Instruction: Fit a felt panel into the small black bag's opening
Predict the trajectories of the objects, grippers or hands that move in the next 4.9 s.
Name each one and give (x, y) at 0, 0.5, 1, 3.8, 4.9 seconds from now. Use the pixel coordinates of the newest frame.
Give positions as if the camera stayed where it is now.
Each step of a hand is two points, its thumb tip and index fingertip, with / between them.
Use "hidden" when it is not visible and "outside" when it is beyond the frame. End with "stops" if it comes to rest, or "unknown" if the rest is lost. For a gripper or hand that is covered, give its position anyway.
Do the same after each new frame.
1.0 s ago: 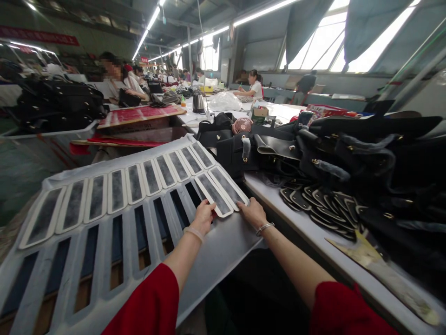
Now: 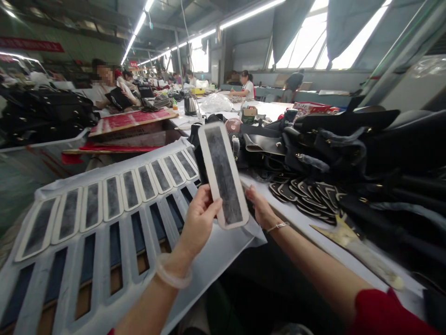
gray felt panel with cream border: (223, 175) (435, 322) hidden hidden outside
left hand: (224, 196)/(223, 186) outside/(370, 328) outside unknown

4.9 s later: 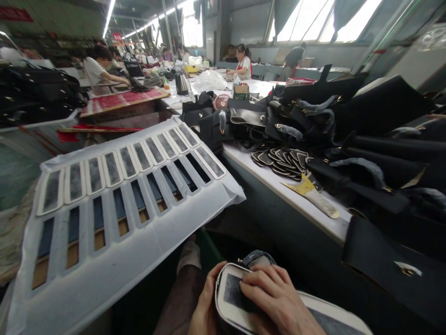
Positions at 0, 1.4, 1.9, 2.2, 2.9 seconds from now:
gray felt panel with cream border: (289, 312) (303, 327) (304, 325) stops
small black bag: (268, 312) (307, 326) (307, 323) (308, 324) (312, 327)
left hand: (208, 277)/(226, 265) (220, 268)/(232, 257) (220, 273)/(232, 259) (223, 276)/(229, 259) (231, 276)/(229, 256)
right hand: (259, 315)/(238, 297) (238, 311)/(228, 288) (231, 311)/(227, 285) (230, 311)/(227, 282) (245, 311)/(233, 280)

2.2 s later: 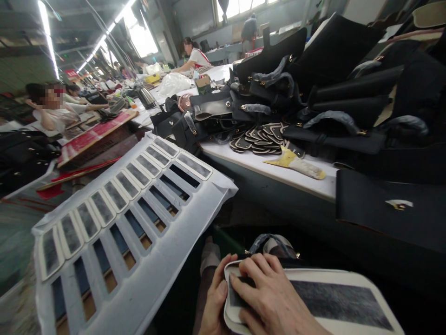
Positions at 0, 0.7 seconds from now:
right hand: (237, 312)/(228, 284) (251, 306)/(233, 279)

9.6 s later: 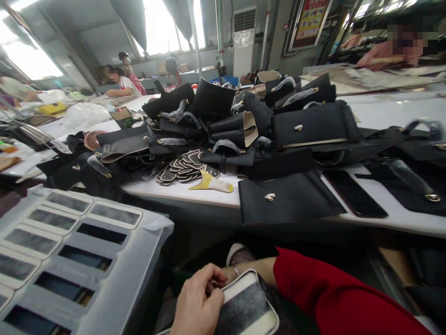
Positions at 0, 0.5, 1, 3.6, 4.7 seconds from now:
gray felt panel with cream border: (226, 314) (234, 305) (224, 313) outside outside
small black bag: (233, 321) (237, 310) (229, 315) outside outside
left hand: (217, 295)/(227, 287) (225, 295)/(234, 281) (228, 297)/(240, 287) (183, 283)/(191, 292) outside/(152, 328)

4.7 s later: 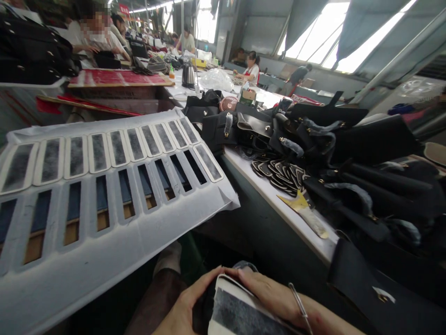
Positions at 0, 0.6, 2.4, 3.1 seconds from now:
gray felt panel with cream border: (251, 318) (266, 323) (258, 332) (240, 325)
small black bag: (237, 318) (255, 325) (255, 334) (231, 331)
left hand: outside/(223, 269) outside/(228, 263) (231, 290)/(241, 292) (226, 299)/(229, 289)
right hand: (239, 266)/(222, 267) (240, 258)/(222, 268) (240, 285)/(227, 285) (222, 278)/(220, 293)

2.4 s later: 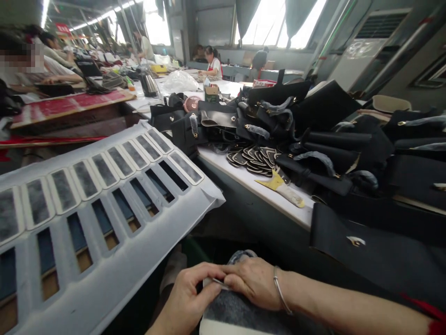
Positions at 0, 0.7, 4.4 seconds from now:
gray felt panel with cream border: (247, 318) (231, 318) (263, 324)
small black bag: (245, 321) (222, 328) outside
left hand: (218, 288)/(228, 286) (214, 298)/(216, 287) outside
right hand: (224, 280)/(217, 284) (207, 279)/(213, 293) outside

